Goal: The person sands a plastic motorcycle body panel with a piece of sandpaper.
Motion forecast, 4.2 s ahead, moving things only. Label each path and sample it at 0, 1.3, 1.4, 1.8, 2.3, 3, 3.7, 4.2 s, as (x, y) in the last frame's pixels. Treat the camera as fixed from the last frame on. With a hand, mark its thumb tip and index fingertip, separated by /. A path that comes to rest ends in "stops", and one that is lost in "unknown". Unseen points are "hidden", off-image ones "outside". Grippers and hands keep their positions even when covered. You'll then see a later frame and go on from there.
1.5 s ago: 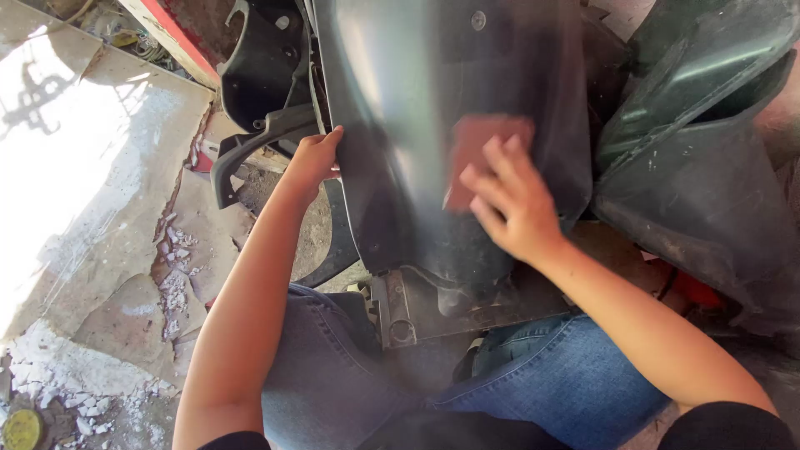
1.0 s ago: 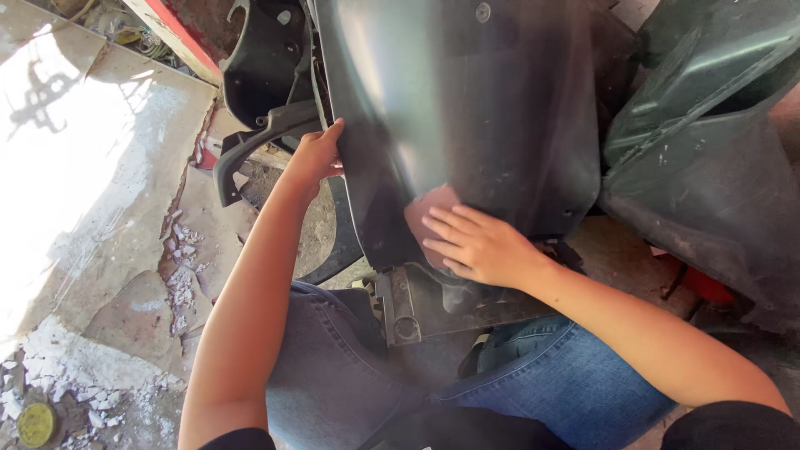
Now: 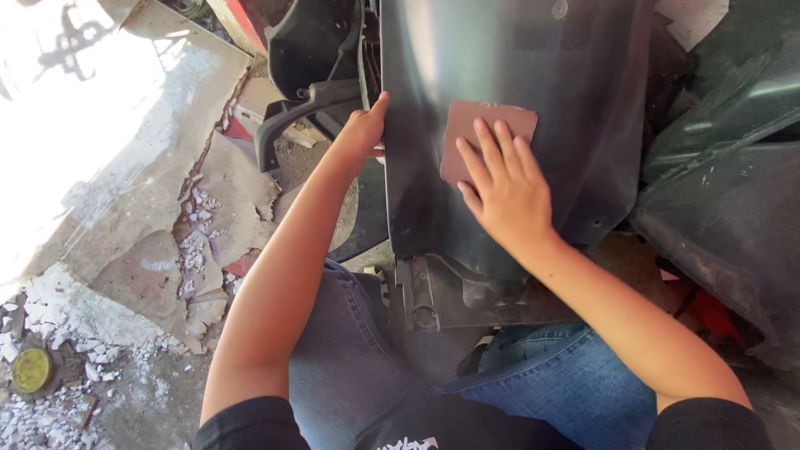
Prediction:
reddish-brown sandpaper: (488, 145) (397, 172) (400, 182) (401, 174) (404, 202) (409, 231) (406, 206) (411, 231)
large black plastic motorcycle panel: (525, 77) (519, 89) (523, 87) (525, 87) (523, 85) (526, 92) stops
right hand: (459, 191)/(461, 145) (385, 204)/(399, 152) (383, 215)/(399, 163) (381, 208)/(403, 155) (375, 235)/(418, 186) (374, 265)/(423, 223) (378, 247)/(424, 200) (384, 266)/(428, 221)

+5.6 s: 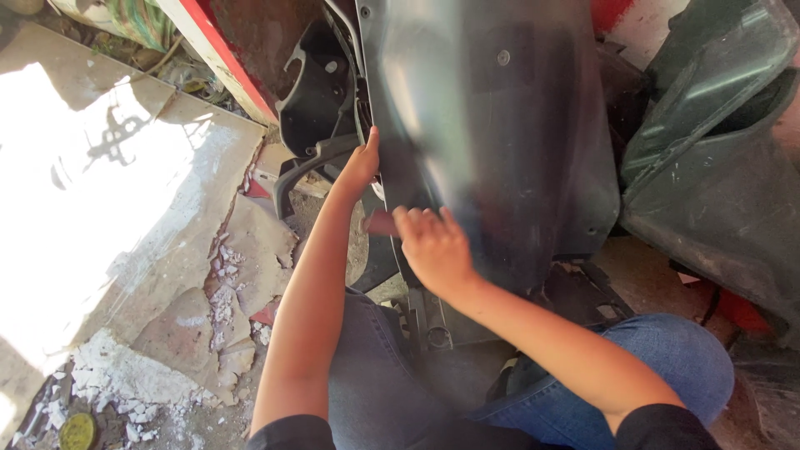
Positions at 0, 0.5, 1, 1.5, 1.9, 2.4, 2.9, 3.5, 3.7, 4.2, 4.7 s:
reddish-brown sandpaper: (390, 225) (518, 155) (502, 176) (496, 173) (475, 169) (471, 173) (422, 95) (435, 21) outside outside outside
large black plastic motorcycle panel: (494, 94) (489, 91) (489, 91) (489, 91) (489, 91) (489, 91) (485, 124) (511, 112) (512, 112) (506, 113) (507, 104)
left hand: (374, 128)/(384, 162) (441, 146)/(434, 128) (481, 169)/(468, 158) (463, 154)/(475, 147) (459, 154)/(459, 137) (422, 137)/(408, 120) (374, 148)/(376, 155) (378, 145)/(390, 155) (378, 146)/(393, 158) (374, 145)/(389, 156) (372, 141)/(389, 151)
right hand: (409, 234)/(406, 210) (516, 181)/(535, 130) (500, 221)/(508, 142) (548, 171)/(552, 136) (504, 192)/(499, 164) (467, 214)/(454, 177) (418, 122)/(400, 86) (418, 33)/outside outside (415, 29)/outside outside

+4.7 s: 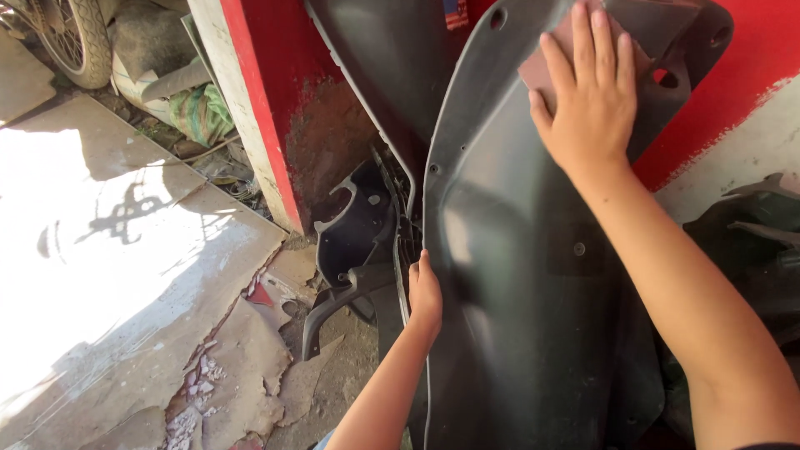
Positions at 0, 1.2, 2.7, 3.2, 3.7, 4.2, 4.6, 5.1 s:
reddish-brown sandpaper: (580, 67) (493, 179) (469, 187) (480, 178) (464, 229) (509, 195) (549, 164) (543, 129)
large black plastic motorcycle panel: (560, 247) (545, 245) (536, 241) (536, 244) (542, 247) (541, 250) (537, 244) (530, 246)
left hand: (423, 256)/(434, 267) (421, 252)/(429, 262) (410, 250)/(419, 256) (410, 252)/(423, 255) (411, 250)/(431, 249) (411, 249)/(436, 248) (407, 247)/(432, 250) (404, 249)/(411, 254)
right hand: (526, 113)/(535, 65) (455, 210)/(469, 157) (445, 218)/(442, 189) (450, 205)/(451, 176) (444, 261)/(435, 235) (480, 235)/(466, 198) (519, 197)/(510, 154) (500, 170)/(491, 126)

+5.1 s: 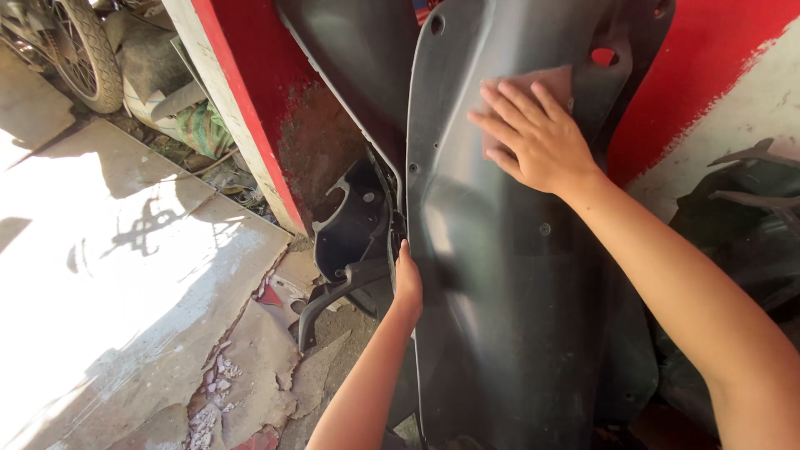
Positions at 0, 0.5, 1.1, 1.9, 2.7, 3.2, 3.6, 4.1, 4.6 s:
reddish-brown sandpaper: (528, 111) (541, 103) (532, 157) (574, 111) (580, 107) (573, 81) (582, 88) (578, 76) (578, 98)
large black plastic motorcycle panel: (534, 231) (528, 227) (517, 243) (508, 237) (510, 234) (516, 237) (515, 241) (516, 239) (501, 239)
left hand: (403, 243)/(413, 247) (403, 241)/(411, 250) (404, 243)/(413, 246) (401, 245)/(401, 256) (417, 245)/(410, 263) (430, 249)/(411, 265) (429, 251)/(409, 265) (430, 253)/(410, 268) (427, 252)/(400, 262)
right hand: (487, 158)/(473, 114) (487, 156)/(489, 96) (497, 186)/(502, 135) (584, 103)/(611, 79) (605, 89)/(582, 85) (568, 83)/(589, 54) (571, 87)/(590, 59) (565, 78)/(581, 57) (589, 91)/(591, 75)

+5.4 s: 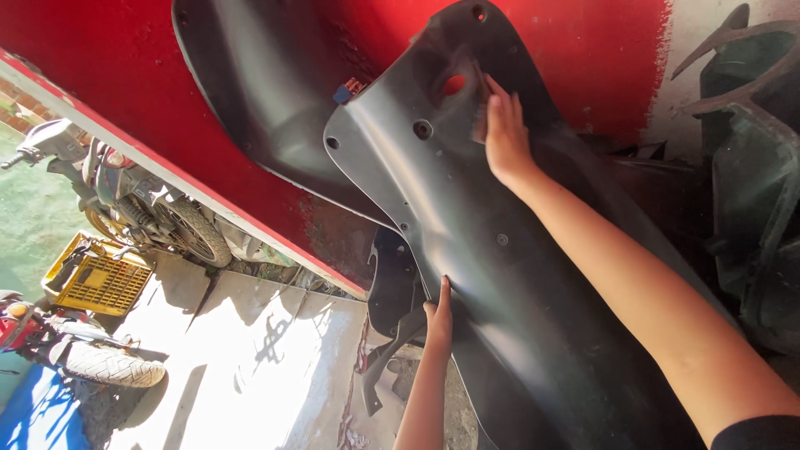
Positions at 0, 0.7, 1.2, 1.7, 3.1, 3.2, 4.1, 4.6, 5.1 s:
reddish-brown sandpaper: (480, 106) (457, 102) (468, 117) (489, 131) (528, 174) (533, 163) (501, 159) (518, 180) (536, 163)
right hand: (496, 98)/(492, 76) (467, 92)/(474, 65) (480, 110)/(489, 90) (499, 124)/(502, 112) (530, 170)/(538, 150) (534, 161)/(541, 146) (507, 160)/(516, 145) (525, 172)/(527, 150) (541, 161)/(542, 143)

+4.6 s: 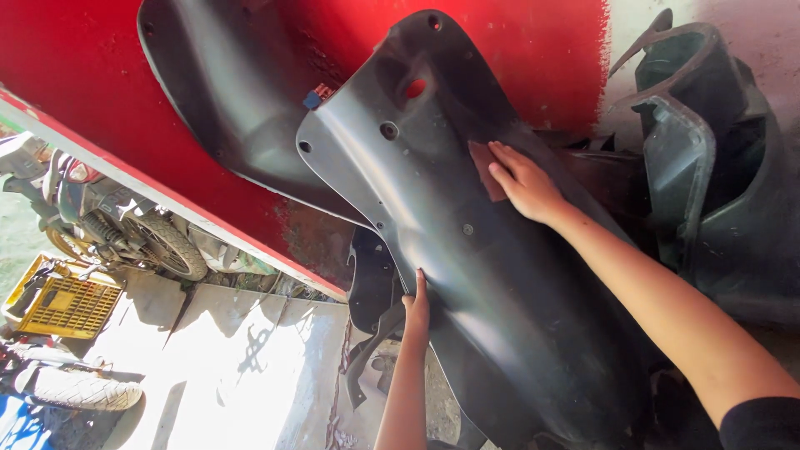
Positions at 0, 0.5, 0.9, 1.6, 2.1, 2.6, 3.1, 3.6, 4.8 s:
reddish-brown sandpaper: (491, 170) (508, 152) (511, 163) (521, 173) (499, 206) (521, 218) (538, 202) (503, 201) (435, 192)
right hand: (497, 161)/(497, 140) (512, 150)/(512, 133) (513, 164)/(512, 143) (522, 179)/(524, 152) (507, 209)/(519, 171) (528, 217)/(536, 177) (536, 213)/(548, 178) (506, 203)/(521, 167) (426, 214)/(439, 162)

